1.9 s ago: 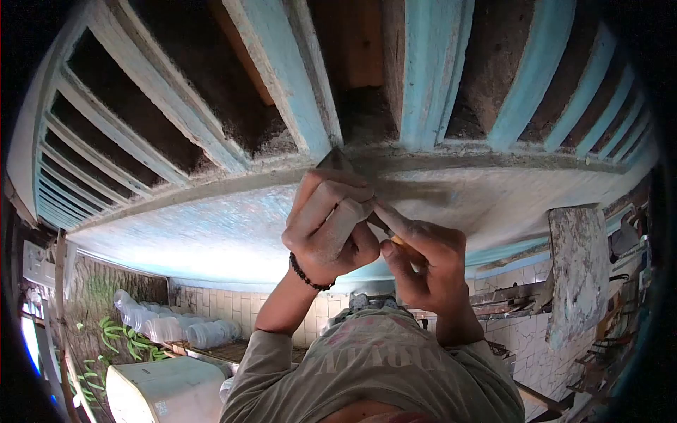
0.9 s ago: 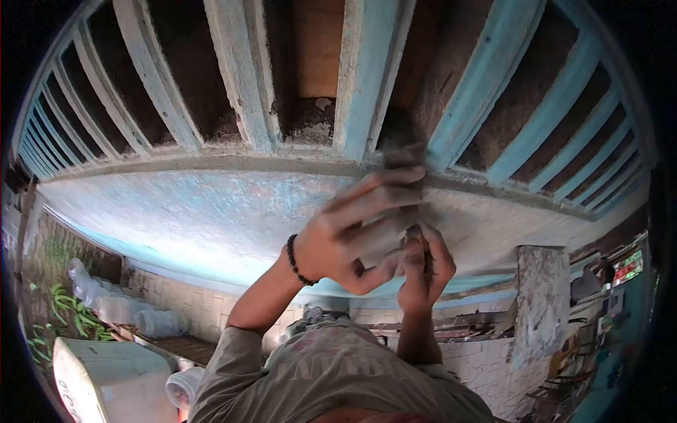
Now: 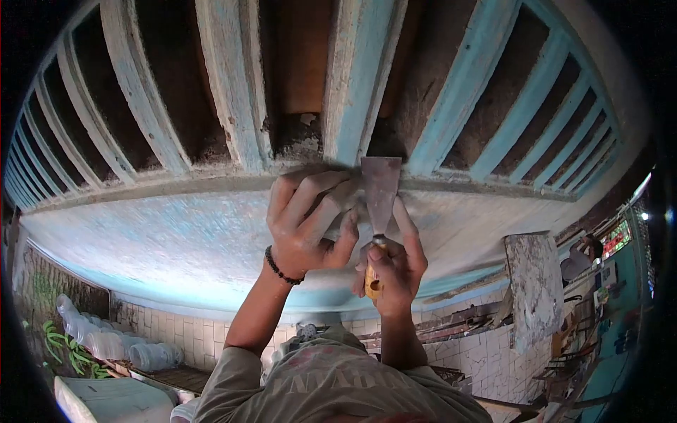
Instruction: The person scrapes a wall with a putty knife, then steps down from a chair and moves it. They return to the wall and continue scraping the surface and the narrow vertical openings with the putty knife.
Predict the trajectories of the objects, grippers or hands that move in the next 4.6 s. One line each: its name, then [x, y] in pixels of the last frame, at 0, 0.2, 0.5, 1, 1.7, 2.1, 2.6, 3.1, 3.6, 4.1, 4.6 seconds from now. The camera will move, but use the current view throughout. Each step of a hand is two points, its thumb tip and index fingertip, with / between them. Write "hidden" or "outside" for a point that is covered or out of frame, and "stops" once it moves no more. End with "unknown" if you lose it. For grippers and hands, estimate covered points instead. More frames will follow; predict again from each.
putty knife with yellow handle: [379, 227] [380, 215] [380, 214] [363, 223] [357, 222] [360, 221] [367, 208] [375, 189] [378, 186] [393, 159] [390, 147]
left hand: [349, 212]/[351, 185] [350, 213]/[353, 190] [342, 217]/[348, 194] [339, 223]/[335, 195] [349, 201]/[344, 220] [351, 198]/[345, 219] [355, 181]/[356, 202] [363, 156]/[363, 189] [366, 147]/[365, 183] [378, 95]/[374, 135] [376, 79]/[374, 120]
right hand: [376, 249]/[389, 203] [375, 240]/[391, 188] [373, 236]/[395, 185] [357, 246]/[371, 212] [362, 247]/[361, 203] [362, 244]/[369, 197] [365, 236]/[378, 181] [378, 227]/[378, 164] [381, 223]/[383, 154] [392, 206]/[395, 122] [390, 190]/[397, 104]

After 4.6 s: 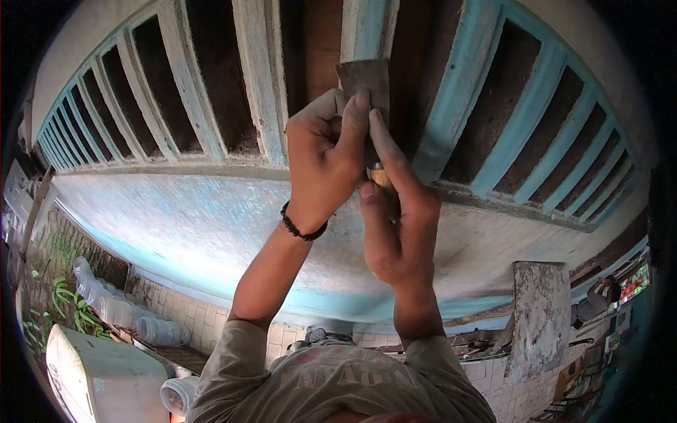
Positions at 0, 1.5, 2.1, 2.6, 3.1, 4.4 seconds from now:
putty knife with yellow handle: [373, 150] [375, 90] [398, 85] [402, 68] [395, 66] [396, 52]
left hand: [365, 96]/[366, 129] [362, 22]/[368, 59] [390, 15]/[397, 46] [391, 0]/[406, 33] outside/[393, 28] outside/[393, 21]
right hand: [371, 184]/[378, 116] [364, 147]/[383, 57] [383, 136]/[405, 42] [380, 133]/[399, 28] [375, 131]/[391, 30] [373, 115]/[385, 12]

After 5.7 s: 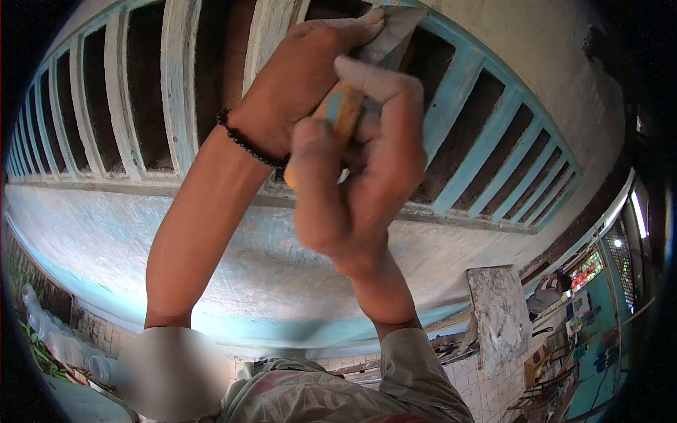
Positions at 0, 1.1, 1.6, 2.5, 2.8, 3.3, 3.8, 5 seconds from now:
putty knife with yellow handle: [351, 82] [319, 81] [326, 77] [366, 163] [372, 169] [393, 157] [406, 140] [416, 113]
left hand: [375, 22]/[390, 48] [371, 14]/[368, 60] [378, 9]/[371, 59] [379, 102]/[367, 131] [382, 103]/[373, 138] [392, 85]/[373, 121] [399, 68]/[392, 97] [404, 48]/[395, 74]
right hand: [319, 131]/[344, 68] [221, 129]/[281, 82] [278, 118]/[298, 89] [352, 193]/[377, 141] [365, 199]/[383, 152] [378, 201]/[413, 157] [389, 180]/[428, 133] [391, 154]/[433, 111]

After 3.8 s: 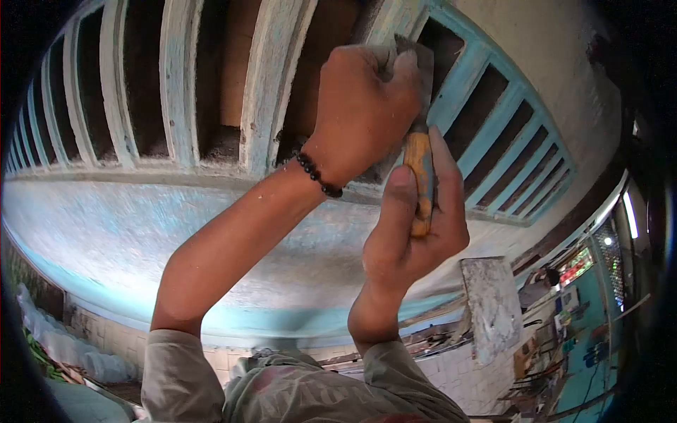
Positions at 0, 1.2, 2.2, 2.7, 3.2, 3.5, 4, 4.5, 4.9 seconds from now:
putty knife with yellow handle: [418, 129] [430, 103] [395, 109] [396, 114] [402, 110] [405, 103] [409, 108] [419, 89] [405, 107]
left hand: [413, 57]/[402, 86] [419, 38]/[407, 64] [384, 33]/[370, 78] [378, 39]/[366, 80] [383, 33]/[370, 73] [387, 28]/[378, 68] [394, 33]/[374, 72] [404, 14]/[388, 57] [392, 32]/[367, 68]
right hand: [405, 168]/[442, 124] [407, 142]/[448, 102] [372, 155]/[416, 99] [385, 158]/[423, 104] [391, 158]/[425, 102] [395, 151]/[432, 96] [399, 155]/[428, 106] [411, 135]/[440, 87] [394, 149]/[432, 97]

